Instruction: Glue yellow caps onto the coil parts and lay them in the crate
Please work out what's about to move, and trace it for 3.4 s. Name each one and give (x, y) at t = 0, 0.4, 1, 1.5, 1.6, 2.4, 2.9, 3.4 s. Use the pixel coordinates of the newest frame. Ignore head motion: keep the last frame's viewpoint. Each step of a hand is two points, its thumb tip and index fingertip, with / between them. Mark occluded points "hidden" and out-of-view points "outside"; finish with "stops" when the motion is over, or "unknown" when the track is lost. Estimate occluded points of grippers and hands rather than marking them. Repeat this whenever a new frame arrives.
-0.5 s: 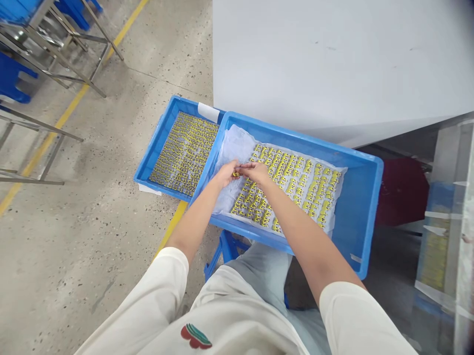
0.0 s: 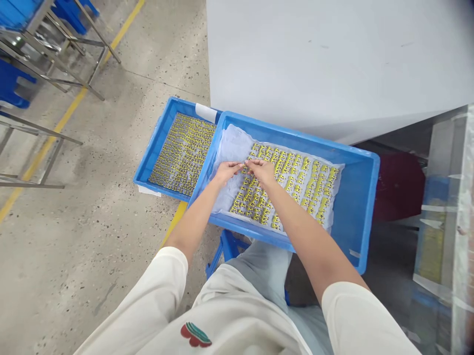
handful of capped coil parts: (241, 167) (239, 176) (233, 177) (235, 178) (236, 179) (233, 180) (234, 179) hidden
left hand: (244, 166)/(244, 166) (245, 180)/(243, 177) (236, 164)/(241, 170) (236, 170)/(243, 171) (239, 172)/(244, 172) (238, 184)/(238, 178) (241, 179)/(238, 176) (241, 178)/(238, 175)
right hand: (247, 160)/(249, 162) (279, 183)/(278, 184) (269, 194)/(270, 190) (238, 182)/(236, 177) (238, 182)/(235, 178) (266, 199)/(264, 193) (313, 243)/(311, 237) (324, 259)/(320, 251)

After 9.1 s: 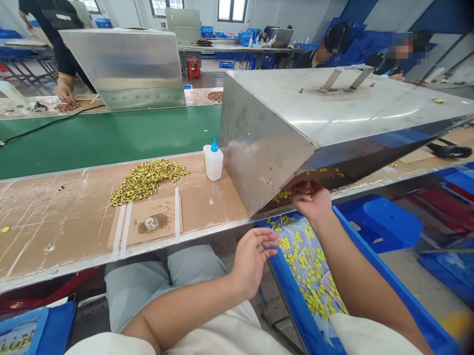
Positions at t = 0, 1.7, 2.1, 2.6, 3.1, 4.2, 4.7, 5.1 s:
handful of yellow caps: hidden (110, 221) (112, 219) (111, 217) (107, 219) (109, 216) (117, 209) (110, 216)
yellow and black coil part: hidden hidden hidden hidden hidden (169, 183) (166, 182) (173, 199)
left hand: (263, 236)/(270, 231) (113, 210)/(127, 210) (114, 199)/(131, 208) (118, 204)/(122, 209) (116, 207)/(123, 211) (119, 205)/(129, 201) (122, 209)/(129, 202) (122, 207)/(128, 201)
right hand: (311, 171)/(308, 187) (112, 215)/(124, 207) (113, 214)/(122, 209) (115, 206)/(126, 202) (111, 208)/(119, 200) (168, 184)/(172, 182) (163, 185)/(168, 182) (172, 199)/(178, 196)

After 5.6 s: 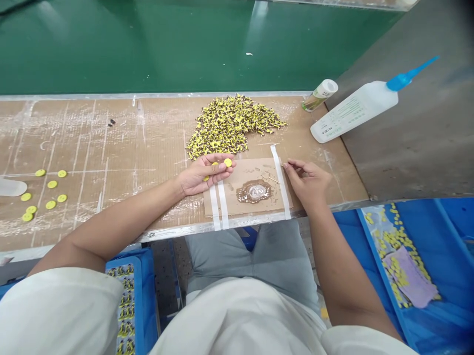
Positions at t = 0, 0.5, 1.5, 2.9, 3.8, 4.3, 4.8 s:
yellow and black coil part: (284, 165) (271, 187) (263, 191) (245, 172) (308, 161) (355, 157) (361, 154)
right hand: (287, 166)/(288, 162) (273, 192)/(278, 187) (268, 194)/(271, 189) (252, 177)/(257, 170) (313, 161)/(312, 160) (352, 164)/(354, 153) (355, 162)/(356, 153)

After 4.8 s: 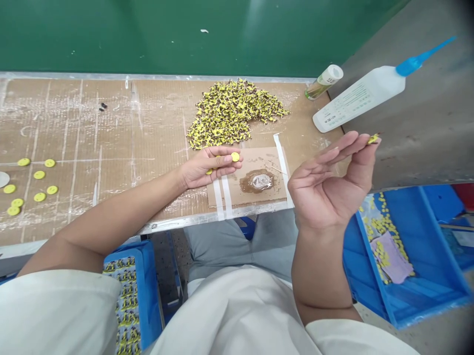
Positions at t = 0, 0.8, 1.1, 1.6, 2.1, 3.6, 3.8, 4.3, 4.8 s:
handful of yellow caps: (210, 171) (212, 172) (227, 187) (238, 190) (239, 191) (222, 210) (207, 214) (166, 245) (153, 258)
round yellow cap: (236, 157) (235, 149) (251, 170) (259, 178) (259, 179) (247, 184) (233, 183) (200, 197) (187, 200)
yellow and black coil part: (373, 139) (337, 146) (289, 168) (279, 182) (278, 184) (255, 191) (238, 193) (195, 215) (180, 219)
left hand: (231, 159)/(237, 152) (235, 152)/(239, 144) (253, 173)/(259, 164) (265, 187)/(268, 176) (266, 189)/(271, 176) (258, 203)/(257, 184) (241, 205)/(237, 192) (195, 230)/(194, 214) (180, 237)/(179, 224)
right hand: (370, 147)/(367, 139) (347, 146)/(344, 141) (300, 168)/(309, 161) (288, 186)/(305, 175) (288, 186)/(302, 175) (265, 196)/(271, 186) (249, 197)/(255, 188) (205, 213)/(209, 208) (189, 215)/(193, 205)

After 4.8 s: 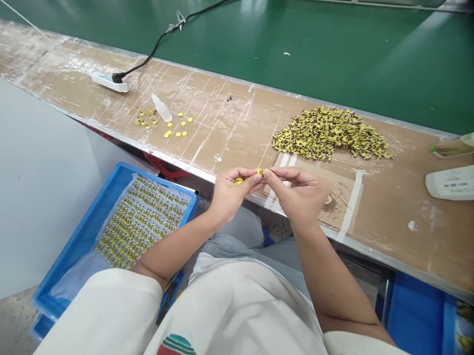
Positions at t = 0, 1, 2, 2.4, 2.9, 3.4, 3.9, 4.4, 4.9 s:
handful of yellow caps: (238, 181) (239, 179) (208, 184) (217, 184) (244, 188) (262, 195) (287, 220) (264, 194) (253, 189)
round yellow cap: (259, 172) (257, 169) (248, 152) (245, 146) stops
yellow and black coil part: (261, 172) (261, 170) (245, 146) stops
round yellow cap: hidden hidden hidden hidden hidden (271, 200) (297, 205) (270, 181) (259, 177)
left hand: (263, 176)/(259, 174) (263, 175)/(260, 170) (206, 171)/(213, 164) (216, 170)/(219, 165) (246, 173)/(252, 172) (265, 182)/(274, 180) (297, 208)/(300, 197) (267, 179)/(269, 173) (255, 177)/(258, 170)
right hand: (268, 172)/(272, 170) (267, 168)/(271, 165) (245, 145)/(247, 141) (226, 187)/(223, 180) (249, 201)/(244, 192) (280, 204)/(282, 186) (308, 212)/(306, 188) (365, 162)/(370, 159) (351, 151)/(355, 154)

